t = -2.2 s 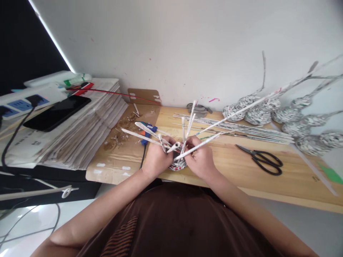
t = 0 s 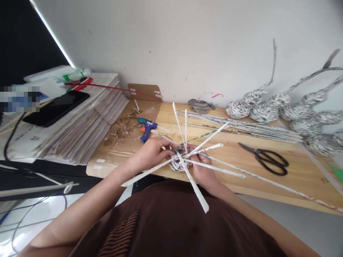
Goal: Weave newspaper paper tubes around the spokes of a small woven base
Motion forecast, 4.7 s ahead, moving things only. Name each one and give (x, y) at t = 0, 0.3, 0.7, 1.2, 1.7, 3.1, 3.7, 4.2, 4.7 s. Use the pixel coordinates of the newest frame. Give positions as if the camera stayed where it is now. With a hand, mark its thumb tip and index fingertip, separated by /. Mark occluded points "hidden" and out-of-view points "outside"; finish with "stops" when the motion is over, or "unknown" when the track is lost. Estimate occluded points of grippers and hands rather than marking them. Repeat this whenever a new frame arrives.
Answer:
right hand: (189, 149)/(183, 148) (189, 149)/(184, 149) (189, 149)/(182, 150) (186, 149)/(186, 148) (188, 149)/(188, 150) (186, 156)/(181, 156) (189, 157)/(185, 155) (201, 154)/(201, 153) (203, 148)/(204, 145)

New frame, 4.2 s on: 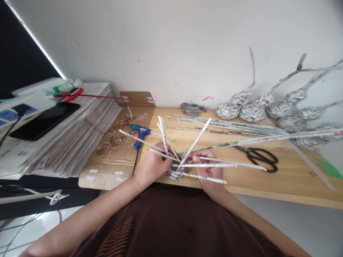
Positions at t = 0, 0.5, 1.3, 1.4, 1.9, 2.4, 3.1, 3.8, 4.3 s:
woven newspaper base with spokes: (177, 168) (178, 168) (177, 170) (178, 171) (178, 171) (177, 170) (178, 171) (179, 161) (178, 162)
left hand: (170, 155)/(173, 155) (171, 156)/(175, 156) (175, 157)/(178, 158) (175, 157)/(178, 159) (177, 159)/(178, 160) (175, 157)/(176, 161) (176, 157)/(179, 159) (174, 148)/(173, 151) (172, 148)/(175, 144)
right hand: (192, 157)/(193, 156) (195, 151)/(196, 148) (185, 157)/(184, 153) (184, 158)/(183, 154) (183, 154)/(184, 156) (185, 168)/(184, 160) (190, 162)/(185, 161) (182, 156)/(183, 153) (180, 152)/(185, 155)

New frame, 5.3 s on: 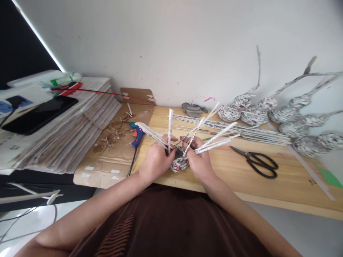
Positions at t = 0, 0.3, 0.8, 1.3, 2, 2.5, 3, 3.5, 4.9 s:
woven newspaper base with spokes: (179, 162) (179, 161) (178, 161) (178, 162) (176, 163) (177, 163) (174, 163) (172, 162) (175, 168)
left hand: (173, 149)/(177, 140) (173, 149)/(175, 147) (173, 147)/(177, 151) (175, 148)/(177, 150) (173, 149)/(175, 154) (174, 152)/(179, 150) (171, 151)/(176, 150) (171, 150)/(180, 154) (172, 155)/(174, 155)
right hand: (183, 143)/(185, 143) (186, 145)/(189, 145) (192, 142)/(189, 144) (194, 151)/(191, 150) (182, 164)/(184, 147) (178, 164)/(176, 155) (178, 155)/(176, 156) (178, 156)/(175, 154) (178, 158)/(177, 153)

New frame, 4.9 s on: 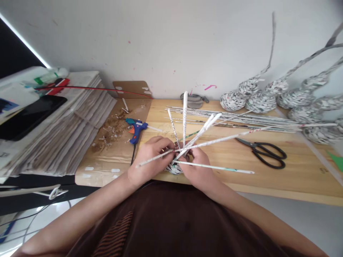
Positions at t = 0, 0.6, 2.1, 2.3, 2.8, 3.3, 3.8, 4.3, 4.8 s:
woven newspaper base with spokes: (175, 165) (177, 165) (178, 165) (178, 165) (176, 166) (178, 166) (179, 166) (182, 167) (182, 167)
left hand: (172, 151)/(174, 151) (171, 153)/(173, 154) (171, 152)/(174, 155) (171, 151)/(173, 154) (170, 151)/(174, 153) (172, 150)/(178, 150) (171, 151)/(178, 152) (174, 152)/(178, 152) (178, 153)/(182, 155)
right hand: (178, 154)/(177, 148) (177, 157)/(180, 150) (183, 156)/(184, 156) (180, 153)/(180, 153) (179, 157)/(186, 157) (181, 153)/(181, 151) (186, 153)/(185, 147) (193, 143)/(194, 145) (192, 145)/(191, 144)

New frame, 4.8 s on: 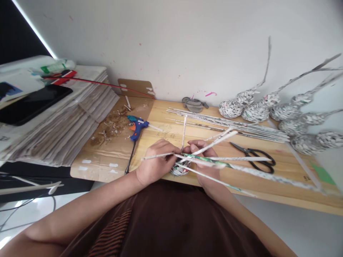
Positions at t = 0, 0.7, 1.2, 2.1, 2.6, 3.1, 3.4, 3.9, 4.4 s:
right hand: (192, 145)/(190, 144) (189, 160)/(192, 164) (186, 159)/(185, 158) (186, 168)/(184, 155) (188, 168)/(182, 159) (188, 173)/(183, 167) (196, 155)/(193, 155) (196, 149)/(192, 149) (196, 153)/(194, 154)

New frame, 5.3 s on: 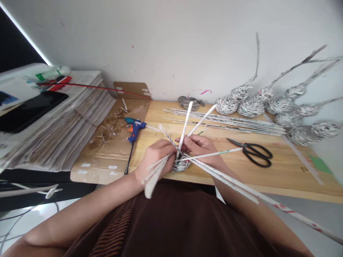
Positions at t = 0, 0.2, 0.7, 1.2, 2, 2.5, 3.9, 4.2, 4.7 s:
left hand: (173, 151)/(178, 154) (174, 150)/(178, 144) (173, 149)/(177, 152) (172, 149)/(175, 154) (173, 158)/(187, 153) (176, 155)/(178, 156) (172, 152)/(175, 158) (172, 152)/(175, 158) (171, 153)/(176, 155)
right hand: (181, 137)/(176, 142) (181, 139)/(176, 142) (187, 151)/(183, 147) (193, 151)/(187, 151) (188, 151)/(185, 151) (185, 151)/(182, 151) (183, 152)/(181, 151) (182, 154)/(179, 150) (181, 159)/(179, 157)

